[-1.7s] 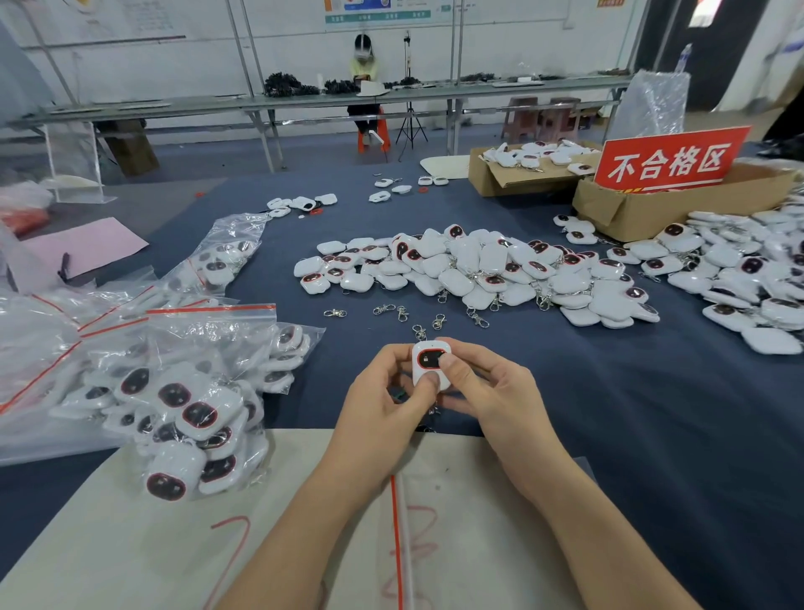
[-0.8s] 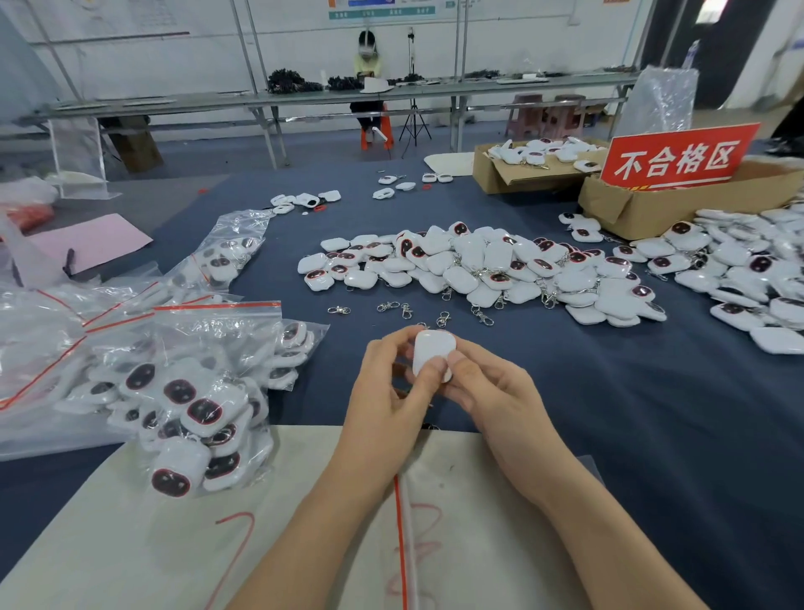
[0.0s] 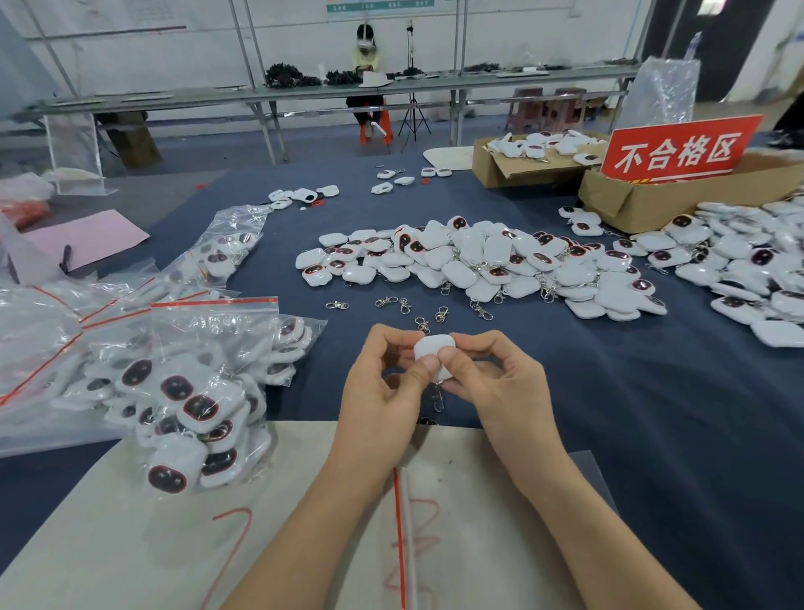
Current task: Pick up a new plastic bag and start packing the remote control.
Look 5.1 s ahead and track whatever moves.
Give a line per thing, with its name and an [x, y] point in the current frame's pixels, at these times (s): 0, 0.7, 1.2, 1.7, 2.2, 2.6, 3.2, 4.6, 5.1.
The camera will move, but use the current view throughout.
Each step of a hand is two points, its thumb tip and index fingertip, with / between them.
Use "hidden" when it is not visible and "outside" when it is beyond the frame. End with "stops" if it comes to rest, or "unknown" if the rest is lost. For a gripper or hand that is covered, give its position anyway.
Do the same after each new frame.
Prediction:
white keychain remote control: [435, 356] [440, 353] [445, 352] [432, 355] [445, 353] [441, 371] [444, 373] [350, 339] [349, 433]
clear zip bag with red seal: [492, 535] [492, 535] [492, 535] [492, 535] [492, 535] [492, 535] [492, 535] [492, 535] [544, 582]
left hand: [430, 357]/[427, 345] [434, 348]/[431, 334] [430, 352]/[435, 341] [407, 338]/[429, 344] [428, 331]/[443, 367] [411, 331]/[428, 402] [415, 352]/[397, 385] [320, 338]/[347, 371] [322, 425]/[336, 470]
right hand: [443, 353]/[446, 348] [450, 346]/[453, 341] [457, 345]/[458, 343] [439, 355]/[432, 333] [456, 340]/[444, 350] [450, 344]/[428, 353] [445, 348]/[425, 350] [453, 411]/[380, 441] [441, 461]/[416, 491]

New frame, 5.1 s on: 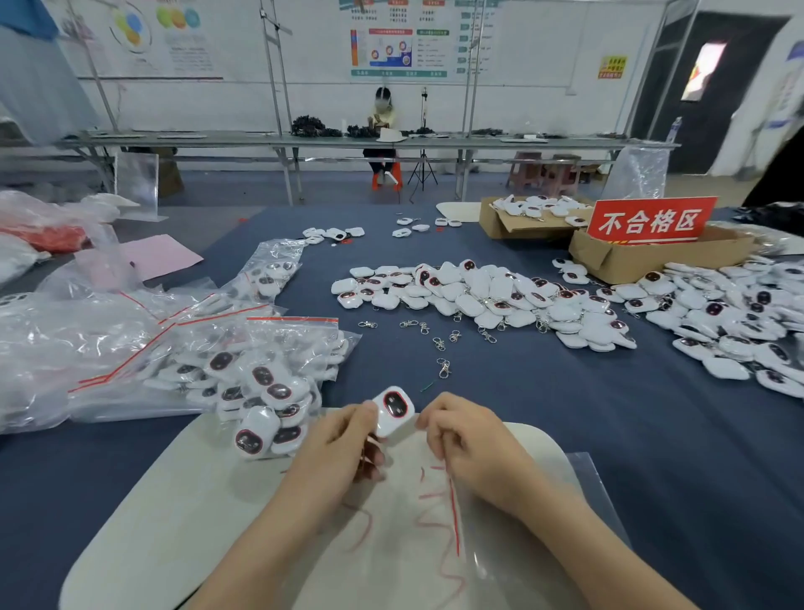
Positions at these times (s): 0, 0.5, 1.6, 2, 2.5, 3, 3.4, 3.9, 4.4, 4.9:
white keychain remote control: [392, 410] [443, 474] [441, 516] [441, 515] [450, 486] [479, 511] hidden hidden hidden hidden
clear zip bag with red seal: [534, 535] [522, 536] [514, 524] [511, 519] [516, 510] [508, 495] [491, 471] [483, 479] stops
left hand: [372, 403]/[382, 436] [431, 448]/[433, 490] [433, 490]/[454, 484] [435, 490]/[446, 491] [445, 463]/[453, 467] [425, 486]/[449, 449] [388, 444]/[417, 448] [413, 363]/[438, 356] [392, 360]/[412, 352] [415, 353]/[431, 348]
right hand: [458, 441]/[440, 457] [480, 436]/[456, 443] [460, 447]/[432, 458] [455, 448]/[438, 469] [471, 433]/[451, 442] [457, 422]/[441, 433] [450, 401]/[445, 407] [483, 344]/[479, 322] [476, 319]/[487, 316] [465, 357]/[457, 352]

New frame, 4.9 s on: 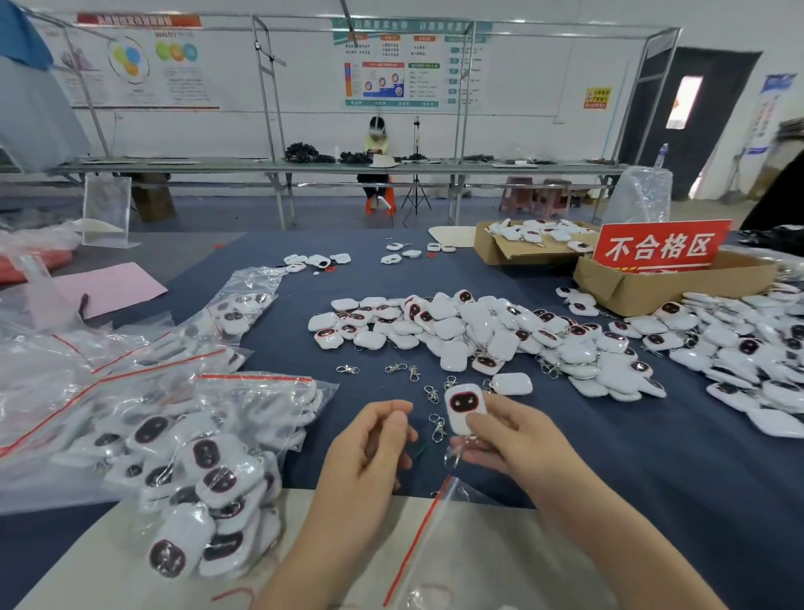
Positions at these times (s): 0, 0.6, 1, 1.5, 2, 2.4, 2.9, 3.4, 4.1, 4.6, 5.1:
white keychain remote control: [465, 407] [434, 441] [432, 445] [435, 446] [434, 441] [435, 431] [439, 441] [427, 444] [440, 441] stops
left hand: [401, 418]/[420, 412] [431, 434]/[441, 440] [431, 439]/[441, 444] [432, 442]/[443, 446] [441, 453]/[446, 434] [435, 438]/[438, 426] [437, 444]/[443, 438] [426, 451]/[429, 423] [439, 436]/[451, 422] [444, 439]/[438, 407] [427, 442]/[433, 423]
right hand: [464, 417]/[454, 412] [445, 430]/[426, 423] [445, 432]/[423, 429] [448, 433]/[426, 429] [450, 435]/[431, 424] [452, 431]/[439, 411] [450, 451]/[451, 442] [450, 444]/[443, 424] [442, 448]/[445, 436] [444, 444]/[451, 435] [449, 438]/[451, 414]

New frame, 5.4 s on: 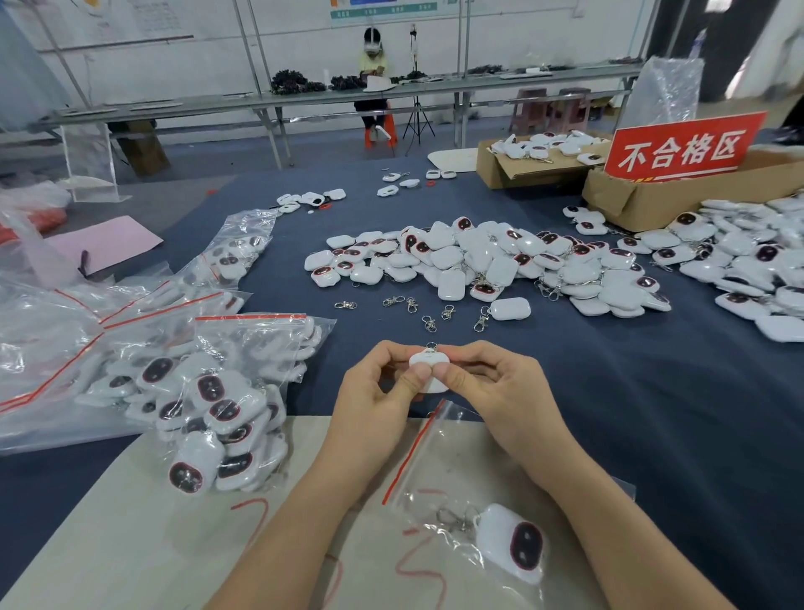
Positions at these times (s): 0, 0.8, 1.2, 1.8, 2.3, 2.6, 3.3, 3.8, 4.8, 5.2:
white keychain remote control: [510, 542] [510, 542] [510, 542] [512, 528] [519, 526] [532, 545] stops
clear zip bag with red seal: [494, 497] [494, 497] [505, 495] [521, 498] [528, 489] [522, 490] [502, 491] stops
white keychain remote control: [430, 371] [438, 360] [392, 375] [434, 410] [496, 461] [521, 481] [503, 481] stops
white keychain remote control: [509, 308] [509, 308] [509, 308] [509, 308] [509, 308] [509, 308] [508, 307] [418, 352] [417, 374] [420, 372]
left hand: [422, 365]/[432, 360] [421, 363]/[432, 345] [372, 362]/[386, 349] [417, 391]/[426, 376] [455, 388]/[466, 355] [443, 371]/[449, 340] [377, 362]/[397, 350] [420, 363]/[429, 338] [406, 372]/[422, 365] [410, 365]/[425, 356]
right hand: [436, 368]/[434, 354] [435, 379]/[431, 361] [471, 400]/[417, 411] [477, 390]/[456, 406] [478, 385]/[463, 399] [473, 378]/[454, 394] [499, 316]/[508, 287] [410, 361]/[419, 343] [427, 371]/[422, 353] [429, 369]/[424, 351]

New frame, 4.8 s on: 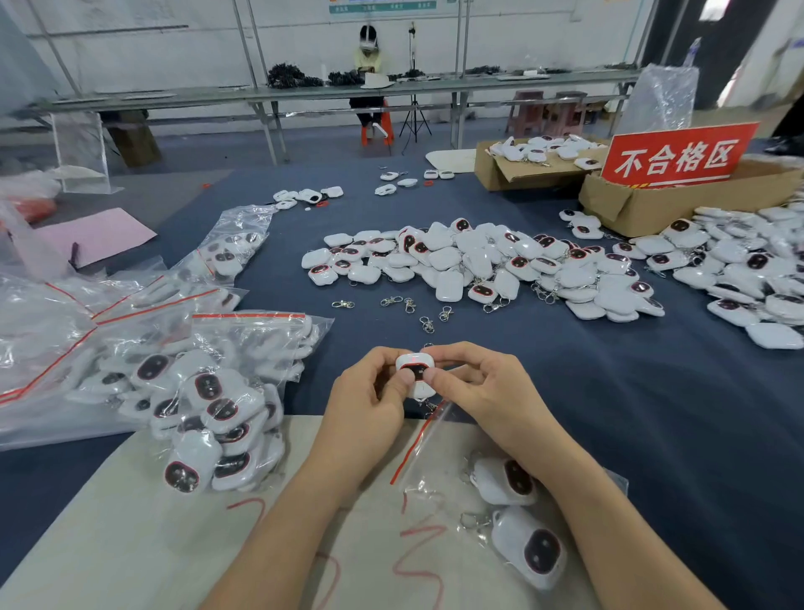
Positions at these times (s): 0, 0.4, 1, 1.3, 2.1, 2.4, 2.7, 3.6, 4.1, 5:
left hand: [405, 373]/[421, 366] [408, 366]/[424, 357] [402, 360]/[428, 347] [402, 361]/[431, 349] [401, 362]/[428, 351] [402, 361]/[428, 350] [426, 380]/[426, 342] [418, 366]/[428, 353] [418, 363]/[430, 348] [425, 371]/[434, 343]
right hand: [425, 372]/[422, 354] [428, 370]/[423, 352] [434, 361]/[425, 347] stops

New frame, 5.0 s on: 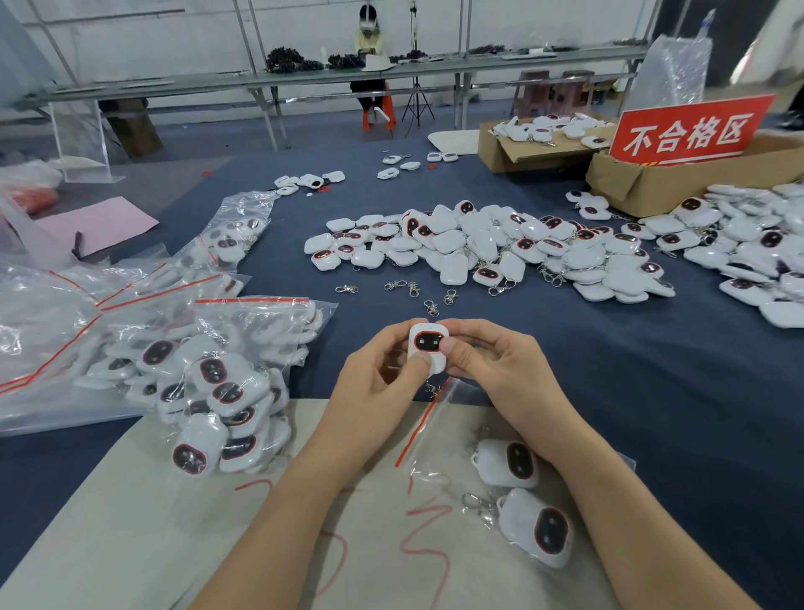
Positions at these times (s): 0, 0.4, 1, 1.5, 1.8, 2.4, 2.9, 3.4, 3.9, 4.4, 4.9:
white keychain remote control: [536, 527] [536, 527] [536, 527] [536, 527] [536, 527] [536, 527] [536, 527] [536, 527] [544, 535] [538, 507] [543, 505]
clear zip bag with red seal: [506, 473] [506, 473] [506, 473] [506, 473] [506, 473] [506, 473] [506, 473] [506, 473] [516, 481] [530, 461] [537, 459]
white keychain remote control: [506, 463] [506, 463] [506, 463] [506, 463] [506, 463] [506, 463] [506, 463] [506, 463] [523, 467] [513, 444] [523, 441]
white keychain remote control: [427, 347] [432, 343] [429, 339] [437, 351] [439, 347] [422, 366] [428, 345] [413, 343] [400, 339] [442, 398] [462, 402]
left hand: [430, 353]/[438, 325] [435, 351]/[444, 335] [423, 339]/[422, 317] [432, 352]/[434, 334] [426, 342]/[429, 347] [404, 332]/[425, 348] [410, 322]/[442, 367] [391, 320]/[418, 346] [391, 326]/[398, 362] [447, 368]/[467, 381] [443, 369]/[444, 355]
right hand: [442, 343]/[433, 326] [444, 347]/[436, 329] [436, 353]/[428, 319] [442, 351]/[433, 336] [452, 339]/[436, 328] [437, 354]/[424, 346] [448, 330]/[438, 342] [449, 331]/[433, 328] [479, 384]/[445, 410] [470, 368]/[455, 385] [473, 364]/[457, 384]

